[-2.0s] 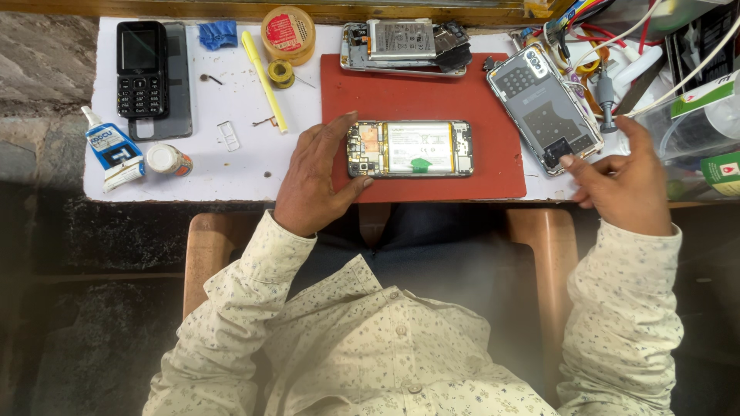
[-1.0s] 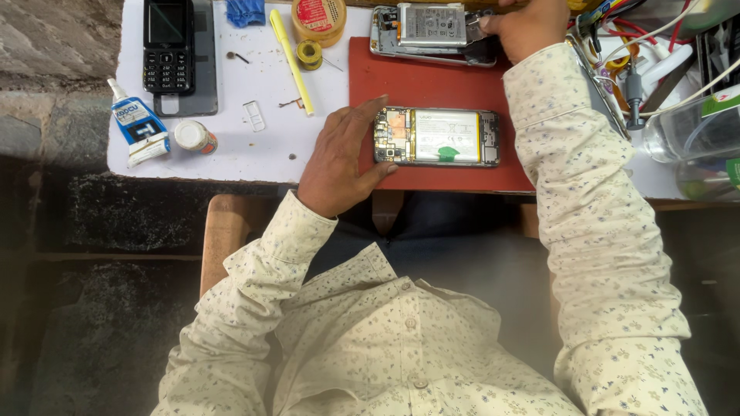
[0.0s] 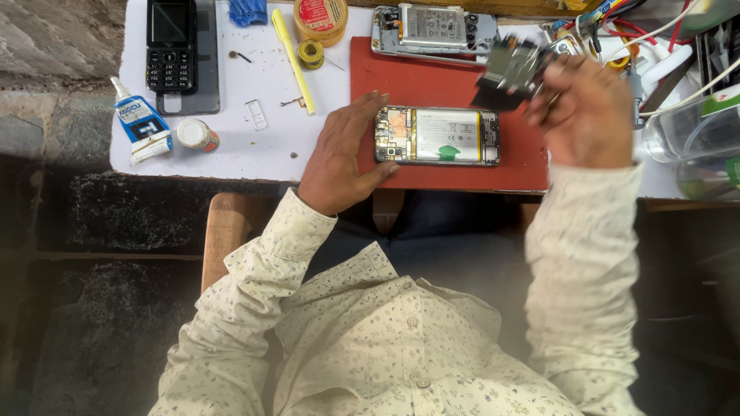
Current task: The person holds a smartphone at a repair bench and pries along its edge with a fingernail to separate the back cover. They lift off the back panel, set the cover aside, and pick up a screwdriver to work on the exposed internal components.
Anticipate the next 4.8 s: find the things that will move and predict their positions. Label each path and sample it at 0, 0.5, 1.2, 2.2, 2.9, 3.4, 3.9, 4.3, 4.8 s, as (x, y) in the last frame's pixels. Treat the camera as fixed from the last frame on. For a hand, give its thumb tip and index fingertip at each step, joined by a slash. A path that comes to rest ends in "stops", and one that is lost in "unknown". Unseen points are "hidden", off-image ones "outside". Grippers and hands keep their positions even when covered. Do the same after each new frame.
black motherboard cover plate: (510, 74) (416, 145) (414, 145) (405, 133) stops
left hand: (393, 169)/(383, 98) (388, 148)/(389, 117) (398, 156)/(397, 161) (373, 155)/(386, 113) (386, 164)/(392, 121) (389, 165)/(394, 138) (389, 168)/(392, 131) (391, 166)/(396, 126) (397, 168)/(394, 123)
right hand: (556, 76)/(559, 67) (455, 148)/(450, 143) (430, 160)/(430, 155) (438, 136)/(417, 131) (439, 143)/(417, 135) (437, 159)/(416, 140) (411, 162)/(413, 121) (413, 169)/(417, 119) (410, 169)/(409, 133)

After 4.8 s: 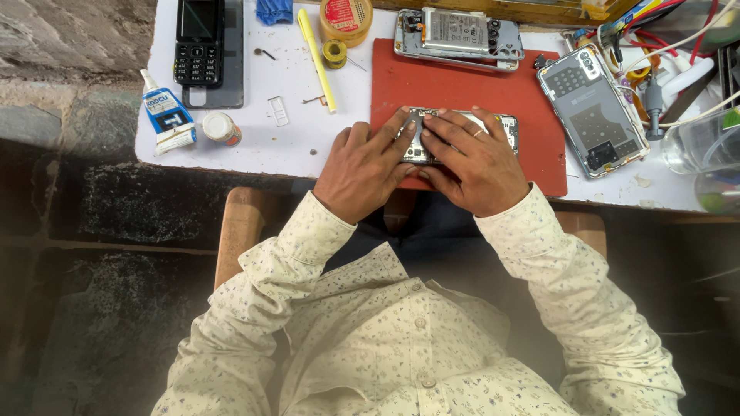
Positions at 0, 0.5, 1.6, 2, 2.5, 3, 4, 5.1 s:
gray smartphone back cover: (593, 111) (593, 111) (593, 111) (593, 111) (581, 105) (640, 92) (591, 84) (291, 51)
left hand: (410, 170)/(409, 125) (401, 164)/(408, 133) (397, 163)/(399, 136) (388, 162)/(391, 136) (388, 163)/(389, 132) (390, 163)/(390, 132) (401, 160)/(401, 127) (411, 163)/(408, 134)
right hand: (423, 171)/(424, 135) (420, 175)/(424, 137) (430, 201)/(438, 156) (527, 179)/(557, 147) (555, 151)/(596, 118) (643, 136)/(652, 102) (631, 127)/(599, 89) (307, 90)/(302, 28)

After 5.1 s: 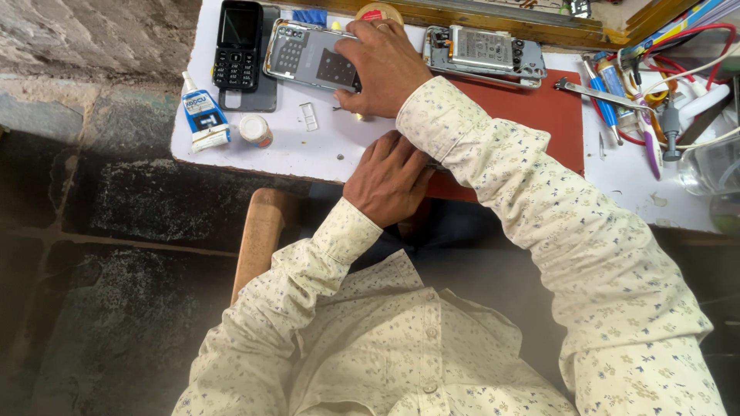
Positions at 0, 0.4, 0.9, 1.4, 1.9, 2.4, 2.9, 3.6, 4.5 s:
left hand: (428, 172)/(427, 143) (422, 171)/(424, 139) (404, 170)/(409, 140) (399, 169)/(403, 140) (396, 168)/(400, 140) (395, 168)/(399, 140) (396, 170)/(401, 140) (405, 172)/(410, 141) (411, 172)/(416, 138)
right hand: (330, 97)/(329, 38) (407, 81)/(412, 36) (643, 141)/(647, 133) (638, 141)/(647, 132) (675, 155)/(696, 148) (662, 154)/(676, 150) (607, 128)/(613, 120) (515, 55)/(519, 55) (500, 50)/(498, 59)

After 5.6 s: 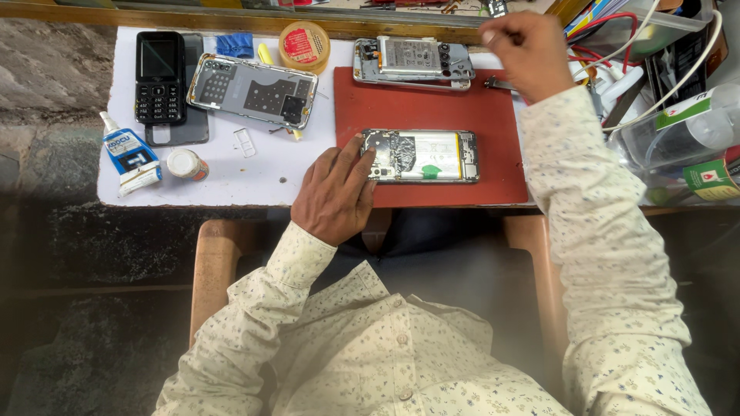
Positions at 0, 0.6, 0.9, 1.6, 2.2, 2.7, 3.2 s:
gray screwdriver: (595, 101) (595, 101) (595, 101) (595, 101) (586, 101) (616, 81) (550, 110)
left hand: (370, 181)/(369, 149) (360, 182)/(360, 151) (356, 182)/(355, 151) (347, 181)/(348, 151) (350, 181)/(351, 151) (360, 183)/(356, 148) (347, 164)/(347, 136)
right hand: (486, 29)/(481, 24) (638, 133)/(588, 148) (581, 133)/(563, 165) (519, 147)/(528, 150) (578, 114)/(588, 100) (607, 99)/(630, 65) (546, 114)/(547, 86)

